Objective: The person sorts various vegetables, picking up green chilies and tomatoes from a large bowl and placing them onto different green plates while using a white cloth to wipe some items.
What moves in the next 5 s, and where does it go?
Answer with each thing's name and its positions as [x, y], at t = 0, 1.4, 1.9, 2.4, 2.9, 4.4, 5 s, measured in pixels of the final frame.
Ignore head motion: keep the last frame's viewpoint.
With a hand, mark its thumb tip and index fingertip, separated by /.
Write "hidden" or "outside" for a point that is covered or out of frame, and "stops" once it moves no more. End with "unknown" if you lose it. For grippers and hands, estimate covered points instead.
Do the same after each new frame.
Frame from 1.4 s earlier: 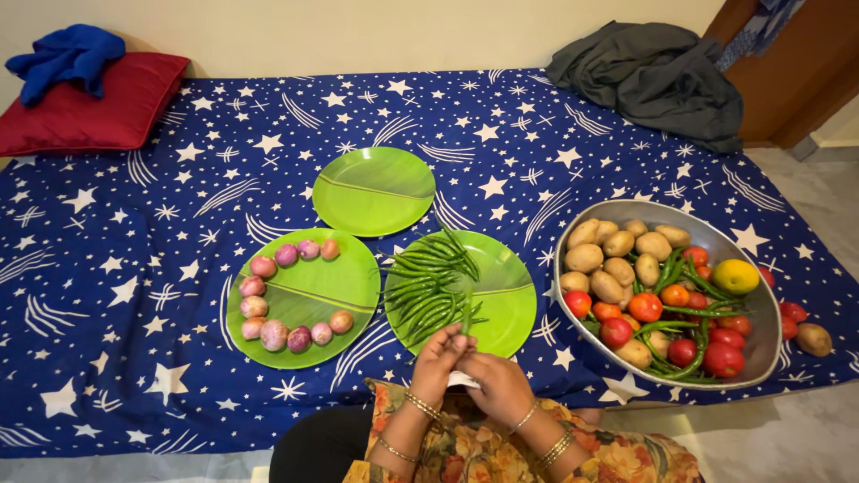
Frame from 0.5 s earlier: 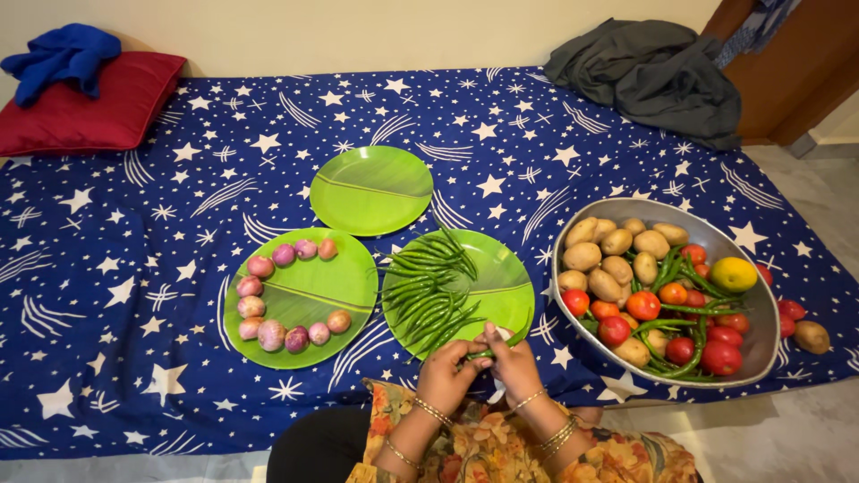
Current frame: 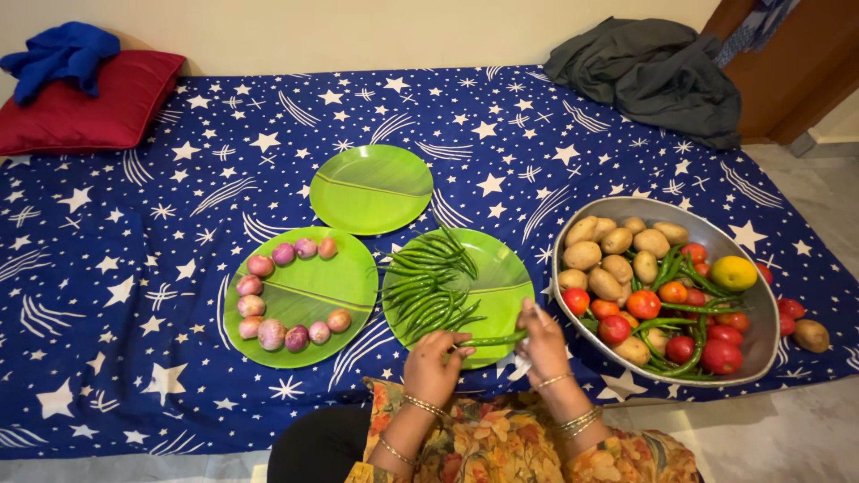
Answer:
white cloth: [522, 352] [472, 335] [518, 314] [486, 345] [513, 346] [535, 331] [507, 348]
long green chili: [491, 341] [460, 346] [448, 318] [502, 321] [489, 330] [457, 298] [488, 332]
left hand: [470, 346]/[465, 339] [452, 334]/[467, 341] [403, 321]/[421, 318] [472, 344]/[472, 336] [465, 343]/[466, 339] [428, 325]/[422, 323] [461, 342]/[456, 338]
right hand: [530, 301]/[526, 324] [465, 339]/[475, 323] [517, 313]/[524, 314] [475, 331]/[466, 337] [508, 307]/[505, 320] [546, 297]/[528, 306] [506, 313]/[496, 326]

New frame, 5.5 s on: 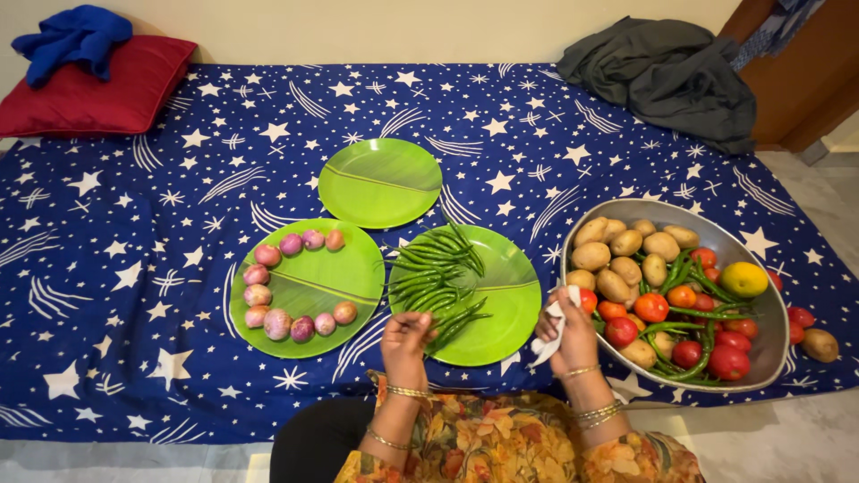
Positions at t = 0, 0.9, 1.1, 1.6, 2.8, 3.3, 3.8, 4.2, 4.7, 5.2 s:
white cloth: [552, 327] [506, 337] [523, 321] [488, 336] [503, 336] [532, 323] [486, 359] [490, 354] [502, 349] [530, 333]
long green chili: [460, 317] [495, 346] [505, 338] [509, 325] [488, 341] [500, 329] [494, 319] [511, 318] [495, 319] [459, 314]
left hand: [424, 318]/[419, 316] [480, 355]/[471, 354] [478, 354]/[468, 355] [475, 347]/[470, 344] [483, 352]/[475, 353] [468, 336]/[462, 337] [456, 333]/[450, 333] [464, 333]/[462, 328] [461, 330]/[462, 329] [437, 320]/[437, 316]
right hand: [564, 292]/[554, 302] [507, 308]/[497, 321] [524, 297]/[514, 308] [475, 326]/[471, 331] [488, 315]/[488, 321] [533, 294]/[530, 293] [473, 324]/[462, 323] [486, 315]/[475, 323] [499, 311]/[496, 318] [543, 289]/[534, 299]

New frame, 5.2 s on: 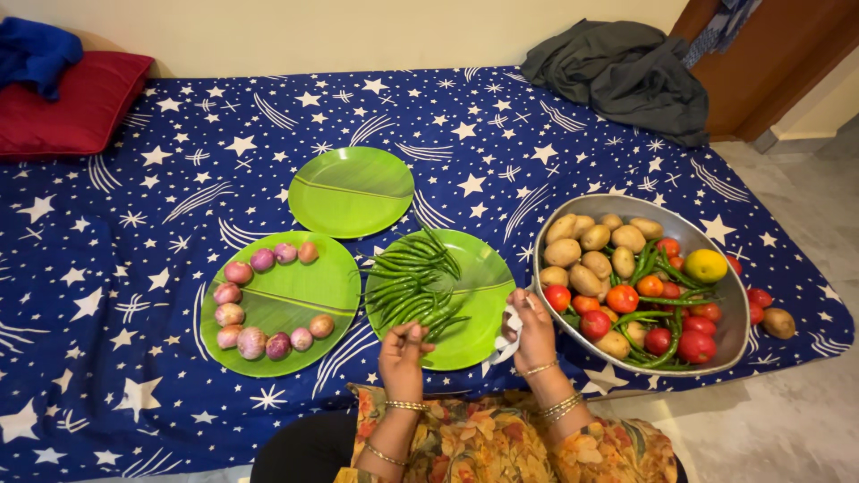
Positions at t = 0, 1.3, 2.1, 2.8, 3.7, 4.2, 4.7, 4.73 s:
white cloth: [509, 335] [475, 342] [501, 330] [521, 307] [490, 322] [475, 331] [465, 329] [467, 327]
long green chili: [438, 321] [455, 315] [459, 307] [443, 316] [455, 322] [457, 342] [463, 332] [465, 330]
left hand: [416, 328]/[417, 324] [430, 332]/[425, 328] [428, 332]/[424, 328] [416, 328]/[413, 324] [430, 340]/[429, 332] [433, 368]/[426, 364] [439, 363]/[429, 354] [439, 360]/[429, 352]
right hand: [519, 291]/[511, 301] [458, 328]/[461, 323] [490, 314]/[490, 300] [505, 297]/[503, 299] [478, 308]/[476, 313] [474, 333]/[471, 328] [467, 334]/[459, 323] [469, 331]/[462, 321]

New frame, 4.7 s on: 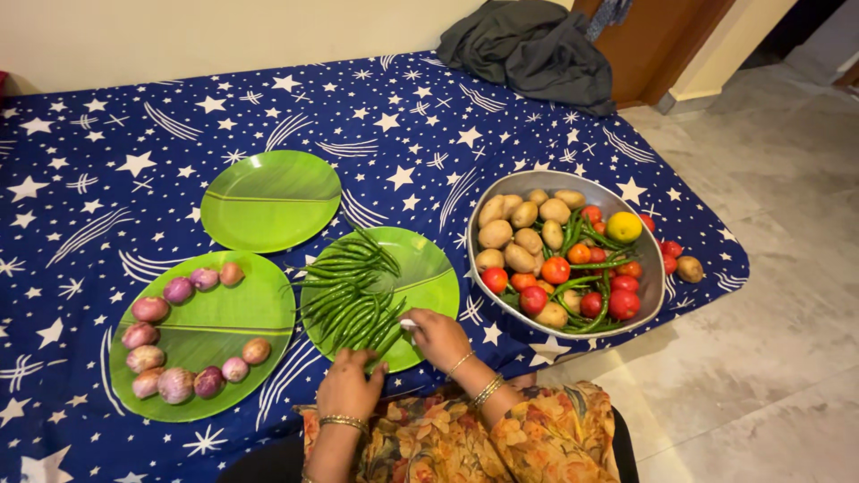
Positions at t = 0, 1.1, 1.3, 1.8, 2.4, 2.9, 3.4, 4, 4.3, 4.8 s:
white cloth: [408, 326] [437, 308] [566, 254] [551, 294] [563, 235] [481, 216] [432, 302] [398, 360] [440, 327] [423, 338]
long green chili: [388, 341] [400, 323] [400, 323] [400, 323] [400, 323] [400, 323] [400, 323] hidden hidden hidden
thick green chili: [572, 282] [572, 282] hidden hidden hidden [470, 167] [415, 266] [372, 326] [380, 313] [425, 313]
left hand: [384, 365]/[374, 357] [402, 350]/[402, 351] [401, 351]/[400, 351] [394, 349]/[393, 346] [366, 324]/[366, 318] [388, 367]/[371, 367] [406, 431]/[394, 432] [379, 356]/[386, 348] [392, 347]/[398, 346] [416, 367]/[408, 350]
right hand: [411, 329]/[402, 320] [444, 304]/[432, 297] [567, 250]/[568, 242] [552, 303]/[554, 290] [551, 236]/[562, 234] [478, 227]/[484, 196] [426, 306]/[423, 287] [391, 365]/[385, 358] [434, 317]/[425, 322] [405, 348]/[400, 350]

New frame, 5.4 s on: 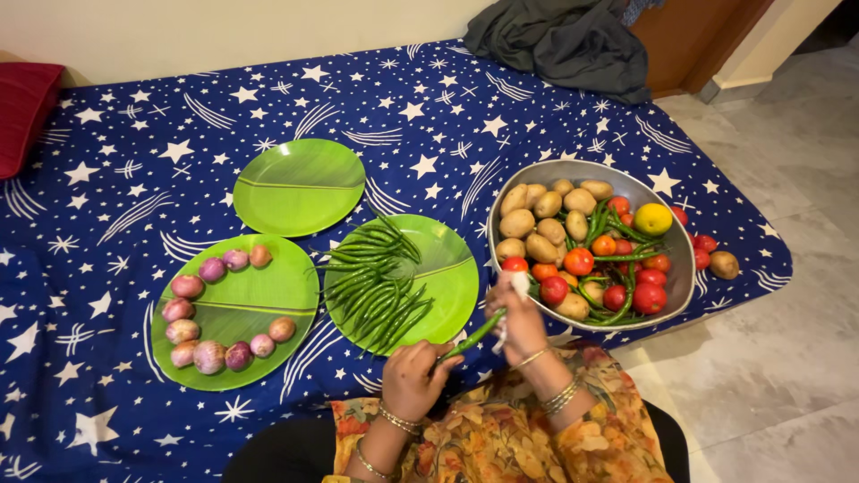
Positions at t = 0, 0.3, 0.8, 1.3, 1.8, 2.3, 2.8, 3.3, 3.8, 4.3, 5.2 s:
white cloth: [511, 303] [527, 287] [443, 338] [497, 289] [438, 345] [472, 312] [479, 300] [478, 300] [652, 235] [588, 240] [507, 283]
thick green chili: [474, 337] [443, 305] [459, 311] [461, 335] [452, 305] [445, 343] [426, 337] [414, 333] [415, 323] stops
left hand: [457, 359]/[447, 352] [433, 341]/[423, 335] [438, 351]/[434, 338] [444, 354]/[438, 346] [434, 346]/[430, 336] [441, 352]/[438, 342] [402, 350]/[397, 340] [401, 355]/[395, 345] [397, 347]/[387, 337] [402, 339]/[389, 337] [411, 325]/[419, 326]
right hand: [500, 282]/[499, 295] [520, 273]/[507, 283] [428, 337]/[430, 326] [490, 278]/[489, 281] [433, 345]/[425, 323] [465, 307]/[470, 309] [469, 297]/[480, 301] [468, 300]/[482, 302] [643, 232]/[645, 232] [583, 240]/[586, 242] [500, 284]/[499, 267]

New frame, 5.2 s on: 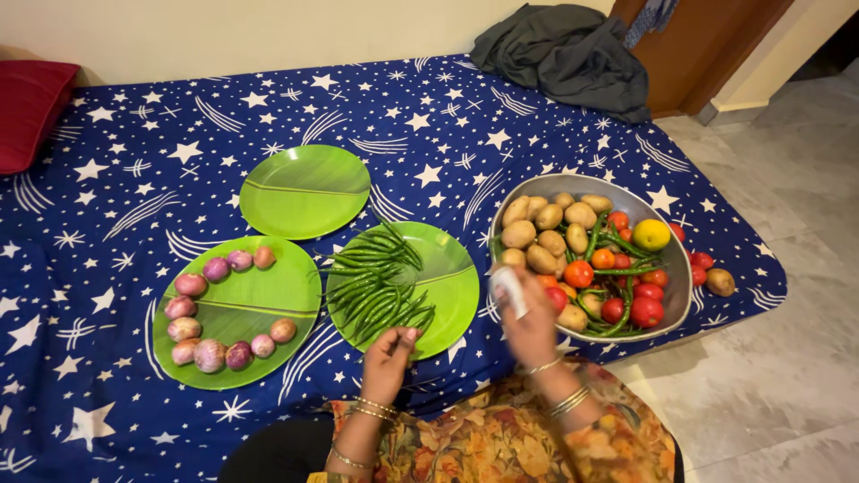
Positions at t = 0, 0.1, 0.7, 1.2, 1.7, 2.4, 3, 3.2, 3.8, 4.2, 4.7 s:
white cloth: [507, 291] [465, 326] [451, 321] [462, 335] [513, 307] [471, 355] [442, 347] [439, 343] [457, 327] [461, 321] [434, 339]
green chili with curved stem: [497, 255] [452, 290] [428, 328] [457, 335] [389, 316] [462, 322] [437, 303] [445, 310] [438, 324] [436, 320] [445, 313]
left hand: [411, 332]/[418, 333] [407, 330]/[424, 333] [425, 348]/[424, 343] [444, 354]/[434, 347] [387, 325]/[378, 321] [434, 344]/[433, 358] [420, 337]/[420, 338] [420, 337]/[422, 341] [418, 337]/[417, 340] [404, 334]/[403, 330] [414, 334]/[411, 325]
right hand: [500, 292]/[500, 275] [464, 331]/[456, 303] [440, 330]/[438, 325] [452, 317]/[452, 327] [502, 286]/[502, 294] [459, 317]/[458, 328] [429, 346]/[421, 328] [421, 349]/[415, 329] [451, 319]/[449, 307] [461, 313]/[463, 310] [429, 341]/[424, 307]

